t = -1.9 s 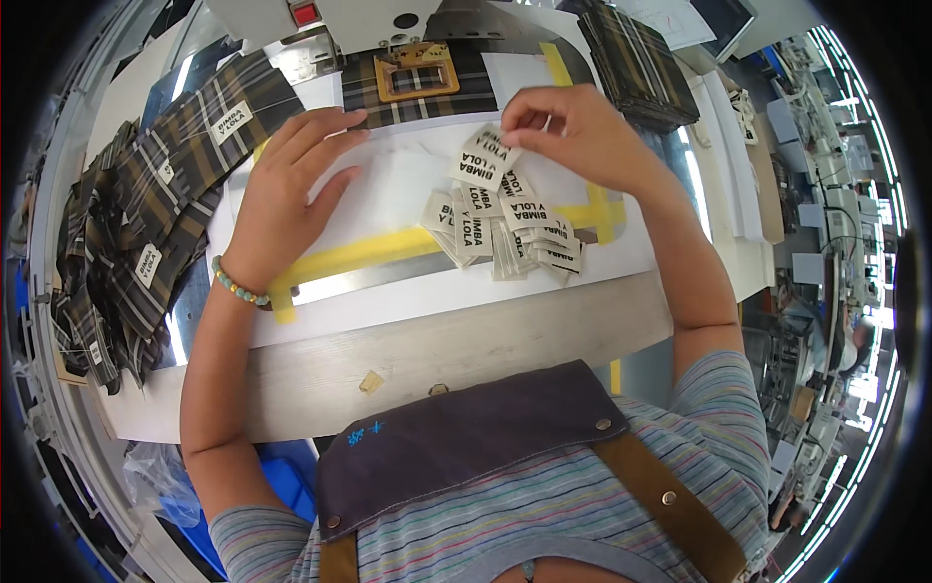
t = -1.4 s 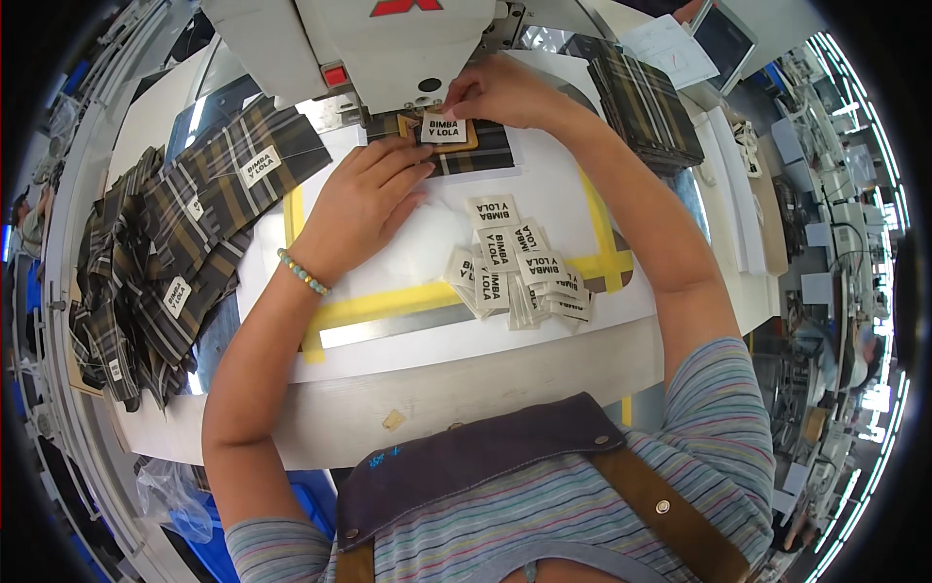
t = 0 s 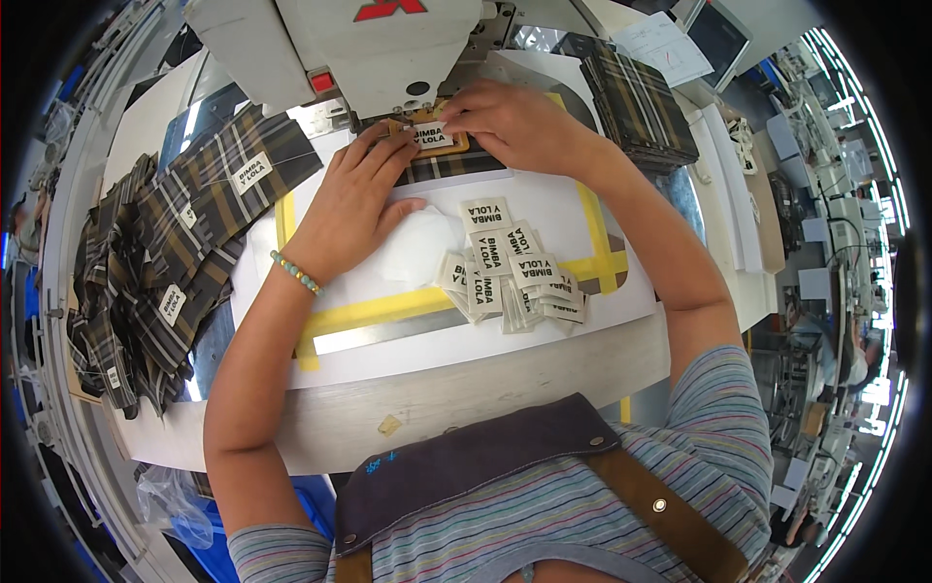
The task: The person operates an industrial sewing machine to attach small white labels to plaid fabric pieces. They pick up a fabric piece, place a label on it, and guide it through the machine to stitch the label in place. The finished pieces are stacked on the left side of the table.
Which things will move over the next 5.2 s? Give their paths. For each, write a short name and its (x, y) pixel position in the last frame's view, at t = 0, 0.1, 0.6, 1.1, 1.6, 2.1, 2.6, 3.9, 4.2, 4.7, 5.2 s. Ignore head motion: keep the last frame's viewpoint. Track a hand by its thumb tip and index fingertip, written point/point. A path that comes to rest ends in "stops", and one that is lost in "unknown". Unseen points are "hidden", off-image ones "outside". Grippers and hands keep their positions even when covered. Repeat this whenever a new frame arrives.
white BIMBA Y LOLA label: (433, 136) (429, 137) (427, 139) (417, 140) (417, 139) (416, 140) hidden (419, 134) (417, 134) (406, 132) (394, 129)
plaid fabric piece: (433, 153) (433, 153) (433, 153) (433, 153) (433, 153) (433, 153) (433, 153) (454, 139) (449, 138) (441, 133) (413, 139)
left hand: (418, 202)/(413, 147) (417, 204)/(413, 147) (393, 185)/(398, 150) (382, 185)/(386, 148) (374, 185)/(381, 150) (374, 186)/(381, 153) (338, 203)/(346, 166) (398, 169)/(419, 140) (400, 172)/(415, 143) (396, 163)/(409, 136) (339, 155)/(338, 133)
right hand: (474, 134)/(453, 133) (473, 137)/(451, 137) (465, 133)/(436, 127) (447, 152)/(418, 149) (443, 153)/(415, 148) (444, 151)/(413, 151) (443, 136)/(415, 132) (524, 106)/(514, 101) (523, 105)/(514, 103) (513, 106)/(505, 103) (481, 138)/(465, 119)

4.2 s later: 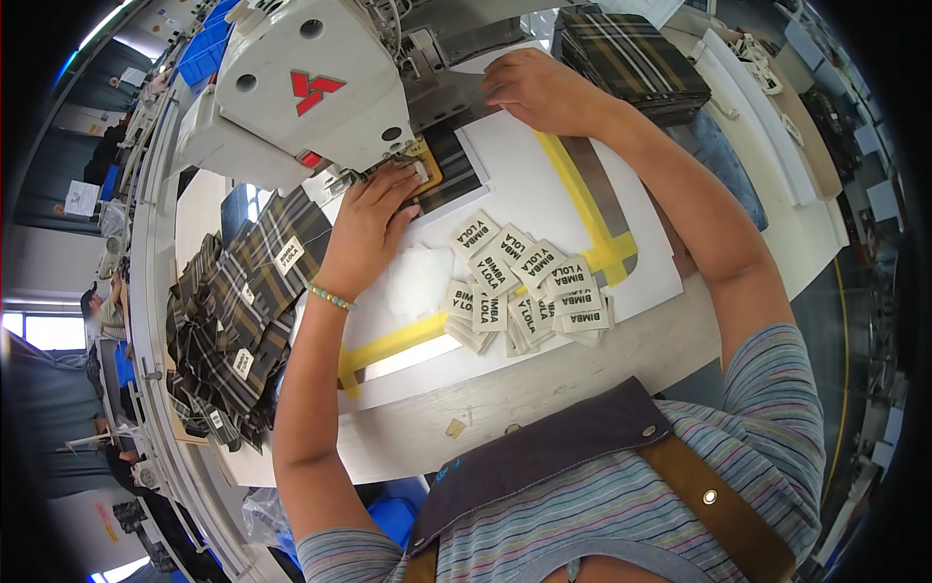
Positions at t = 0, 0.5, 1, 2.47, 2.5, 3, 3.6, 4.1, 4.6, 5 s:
white BIMBA Y LOLA label: (418, 171) (408, 171) (399, 171) (416, 189) (417, 189) (352, 223) (287, 265) stops
plaid fabric piece: (425, 178) (421, 173) (408, 181) (416, 195) (414, 195) (360, 222) (284, 251) stops
pile of white printed labels: (526, 287) (526, 287) (526, 287) (526, 287) (526, 287) (526, 287) (520, 285) (506, 285) (523, 288) (508, 292)
left hand: (410, 211)/(416, 181) (405, 204)/(411, 174) (357, 210)/(350, 191) (401, 240)/(391, 241) (407, 239)/(397, 240) (349, 262)/(337, 263) (247, 299)/(243, 279) (497, 362)/(458, 239) (506, 321)/(501, 247) (500, 334)/(483, 231)
right hand: (510, 106)/(501, 107) (502, 110)/(493, 109) (474, 156)/(455, 142) (595, 359)/(587, 338) (606, 369)/(599, 351) (622, 344)/(615, 341) (541, 368)/(503, 354) (552, 372)/(478, 292) (546, 337)/(487, 236) (541, 346)/(483, 257)

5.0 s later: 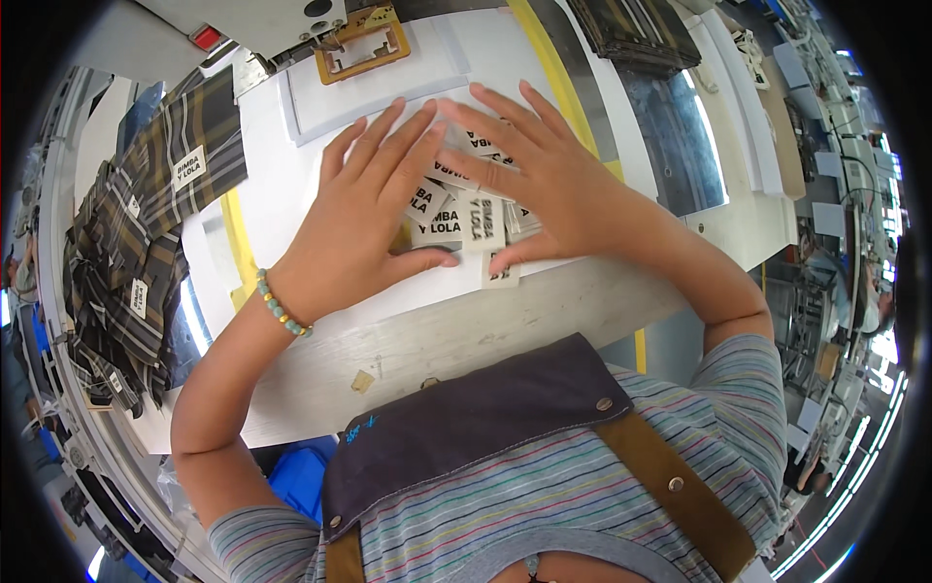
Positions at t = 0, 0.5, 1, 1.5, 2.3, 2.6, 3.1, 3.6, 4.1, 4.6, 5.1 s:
pile of white printed labels: (469, 197) (495, 153) (495, 147) (505, 162) (484, 163) stops
translucent white backing sheet: hidden hidden hidden hidden (382, 153) (383, 143) (422, 90) (388, 65) stops
left hand: (443, 253)/(448, 120) (429, 236)/(434, 108) (410, 226)/(401, 117) (526, 219)/(494, 108) (388, 199)/(369, 117) (348, 144)/(342, 130) (349, 158)/(348, 128) (418, 170)/(408, 99) (419, 176)/(416, 112) (422, 176)/(416, 104) (419, 171)/(407, 100)
right hand: (492, 270)/(438, 154) (513, 291)/(473, 245) (541, 188)/(541, 83) (487, 102)/(470, 54) (391, 139)/(402, 126) (382, 119)/(382, 118) (454, 61)/(447, 60) (424, 37)/(416, 28) stops

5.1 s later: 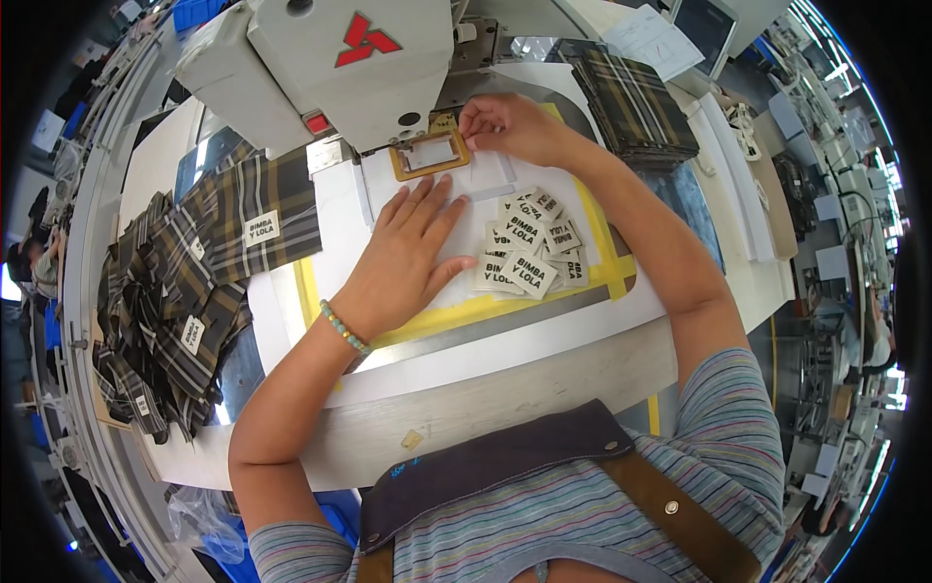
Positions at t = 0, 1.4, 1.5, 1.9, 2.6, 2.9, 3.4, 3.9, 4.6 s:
left hand: (468, 262)/(459, 200) (454, 262)/(444, 198) (456, 258)/(445, 196) (453, 255)/(442, 193) (468, 270)/(456, 204) (468, 272)/(459, 204) (460, 257)/(438, 190) (477, 274)/(468, 208) (472, 264)/(436, 194)
right hand: (472, 142)/(470, 133) (469, 218)/(459, 172) (471, 216)/(461, 170) (466, 222)/(455, 173) (484, 215)/(476, 174) (483, 220)/(461, 178) (483, 214)/(476, 160) (492, 230)/(474, 174) (487, 207)/(482, 148)

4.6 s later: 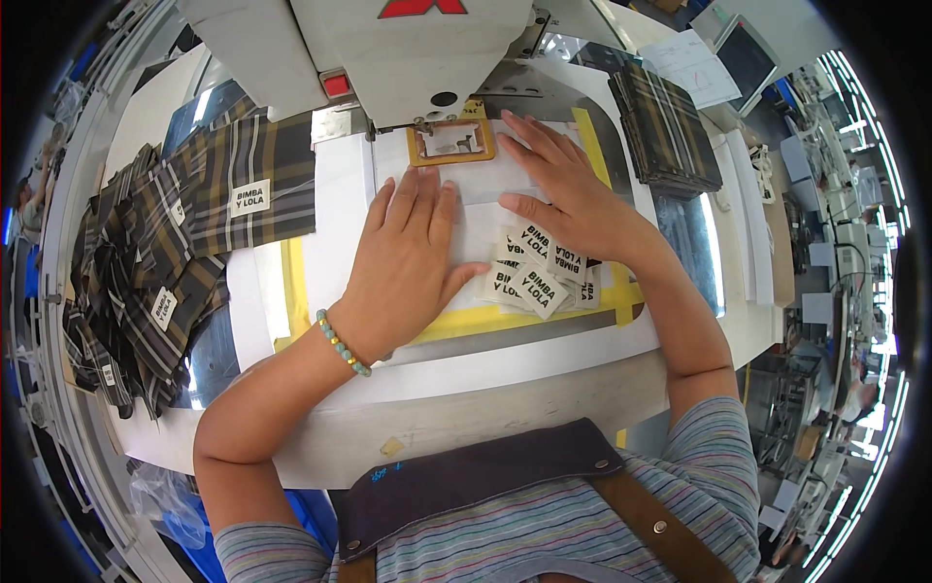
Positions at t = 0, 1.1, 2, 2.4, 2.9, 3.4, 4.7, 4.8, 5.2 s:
left hand: (477, 266)/(449, 185) (465, 264)/(456, 197) (467, 262)/(445, 179) (460, 254)/(442, 172) (453, 232)/(449, 157) (446, 240)/(429, 162) (449, 257)/(432, 180) (449, 257)/(433, 179) (450, 257)/(435, 171)
right hand: (502, 208)/(504, 143) (508, 229)/(497, 160) (498, 226)/(493, 163) (489, 254)/(484, 183) (467, 251)/(467, 179) (468, 254)/(472, 178) (463, 260)/(458, 184) stops

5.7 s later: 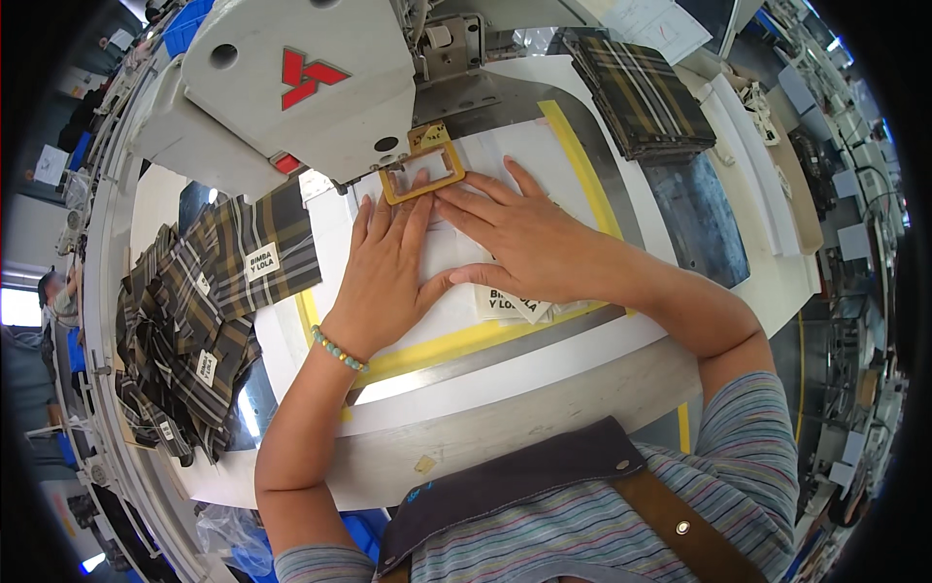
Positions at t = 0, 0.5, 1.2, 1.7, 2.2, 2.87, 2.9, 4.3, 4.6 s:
left hand: (457, 271)/(425, 191) (466, 265)/(434, 189) (435, 243)/(418, 184) (438, 234)/(412, 182) (450, 229)/(423, 182) (423, 260)/(400, 203) (421, 264)/(399, 206) (442, 275)/(431, 201) (451, 269)/(429, 193)
right hand: (455, 278)/(446, 201) (499, 231)/(493, 169) (796, 534)/(792, 545) (843, 479)/(840, 489) (803, 503)/(791, 532) (657, 129)/(647, 107) (658, 130)/(648, 112) (660, 126)/(657, 117) (661, 127)/(659, 119)

